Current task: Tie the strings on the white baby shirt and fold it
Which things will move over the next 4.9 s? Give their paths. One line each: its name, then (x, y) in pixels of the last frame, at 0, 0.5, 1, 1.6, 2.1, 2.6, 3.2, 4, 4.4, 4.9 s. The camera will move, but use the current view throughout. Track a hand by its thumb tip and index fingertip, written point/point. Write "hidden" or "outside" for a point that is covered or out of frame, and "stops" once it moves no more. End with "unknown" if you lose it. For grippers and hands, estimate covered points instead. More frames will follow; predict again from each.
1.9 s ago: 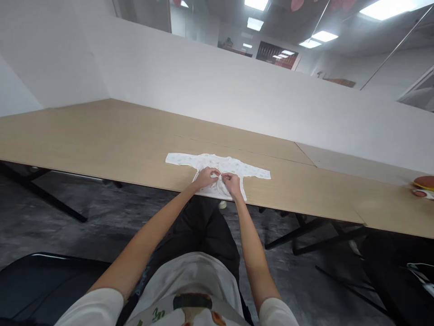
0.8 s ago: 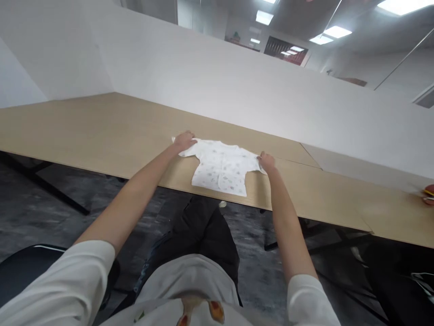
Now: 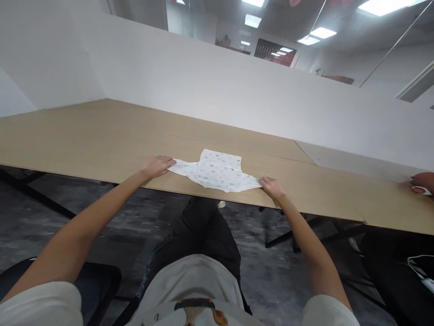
right hand: (263, 184)/(260, 184) (279, 182)/(277, 183) (273, 182)/(272, 178) (238, 152)/(235, 150) (212, 168)/(210, 163) (170, 256)/(167, 249) (171, 263)/(167, 260) (241, 194)/(235, 190) (241, 187)/(237, 185) (249, 165)/(244, 165)

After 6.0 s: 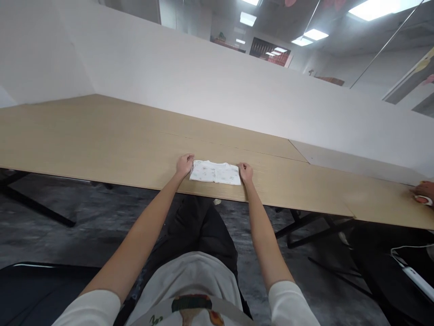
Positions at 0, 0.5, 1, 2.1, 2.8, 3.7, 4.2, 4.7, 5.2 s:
white patterned baby shirt: (216, 172) (216, 173) (215, 172) (216, 172) (216, 172) (217, 171) (227, 134) (215, 175) (213, 177)
left hand: (193, 158)/(195, 157) (189, 155)/(193, 157) (198, 163)/(198, 162) (198, 162)/(197, 162) (198, 162)/(197, 161) (199, 162)/(197, 161) (203, 107)/(200, 106) (200, 148)/(193, 148) unknown
right hand: (241, 164)/(238, 167) (247, 165)/(242, 168) (235, 168)/(236, 168) (236, 168)/(237, 168) (236, 168)/(237, 168) (238, 167)/(238, 168) (265, 119)/(266, 124) (241, 155)/(247, 160) (262, 176)/(260, 171)

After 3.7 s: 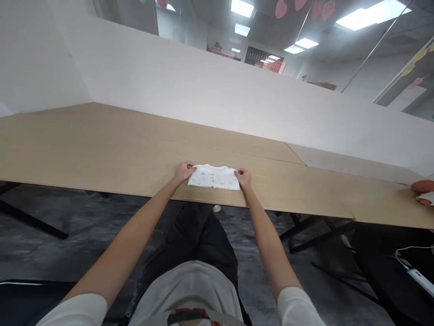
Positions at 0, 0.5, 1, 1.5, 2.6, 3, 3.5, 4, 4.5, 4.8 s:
white patterned baby shirt: (214, 177) (223, 140) (212, 180) (210, 182) (213, 178) stops
left hand: (196, 168)/(194, 167) (198, 113)/(195, 113) (197, 153)/(190, 153) unknown
right hand: (235, 172)/(236, 173) (259, 123)/(261, 129) (238, 160)/(244, 164) (259, 180)/(258, 175) (218, 166)/(215, 165) stops

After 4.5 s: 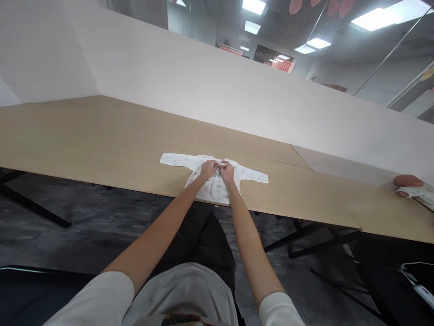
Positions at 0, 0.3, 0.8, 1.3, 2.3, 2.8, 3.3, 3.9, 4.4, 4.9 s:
left hand: (217, 165)/(219, 167) (218, 166)/(219, 167) (219, 168)/(220, 170) (216, 172)/(218, 169) (214, 172)/(215, 173) (214, 173)/(219, 171) (218, 173)/(217, 176) (215, 182)/(215, 183) (214, 182)/(216, 182) (216, 185)/(216, 181)
right hand: (223, 167)/(220, 162) (221, 168)/(220, 163) (223, 167)/(221, 163) (221, 167)/(217, 166) (220, 174)/(218, 169) (222, 172)/(222, 166) (225, 171)/(225, 165) (219, 183)/(216, 178) (220, 183)/(218, 175) (222, 182)/(222, 174)

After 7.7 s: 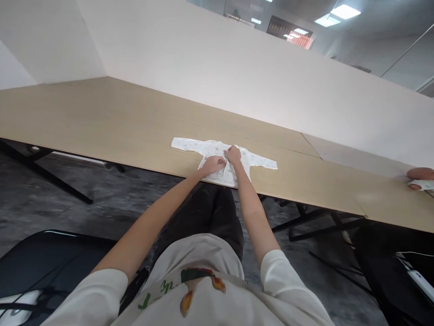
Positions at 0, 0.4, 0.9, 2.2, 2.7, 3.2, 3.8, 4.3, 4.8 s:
left hand: (223, 164)/(225, 165) (227, 150)/(228, 150) (225, 150)/(229, 150) (225, 150)/(227, 149) (231, 149)/(229, 150) (226, 150)/(228, 150) (226, 150)/(227, 150) (220, 151)/(224, 150) (224, 156)/(225, 158)
right hand: (224, 149)/(226, 149) (232, 153)/(229, 151) (233, 153)/(230, 149) (232, 148)/(231, 146) (230, 150)/(230, 146) (230, 151)/(229, 147) stops

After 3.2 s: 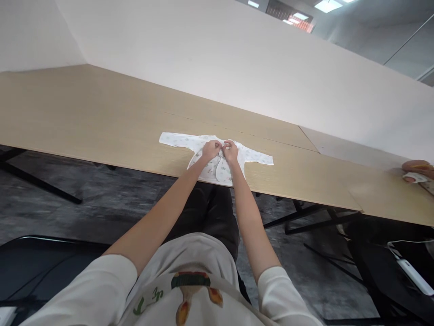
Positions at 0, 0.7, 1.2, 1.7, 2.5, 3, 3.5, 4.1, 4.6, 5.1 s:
left hand: (220, 146)/(222, 146) (220, 146)/(221, 145) (214, 147)/(217, 146) (218, 153)/(219, 154) (219, 154)/(221, 154) (218, 152)/(220, 152) (219, 152)/(220, 152) (213, 156)/(216, 158) (220, 165)/(220, 165) (218, 162)/(220, 162)

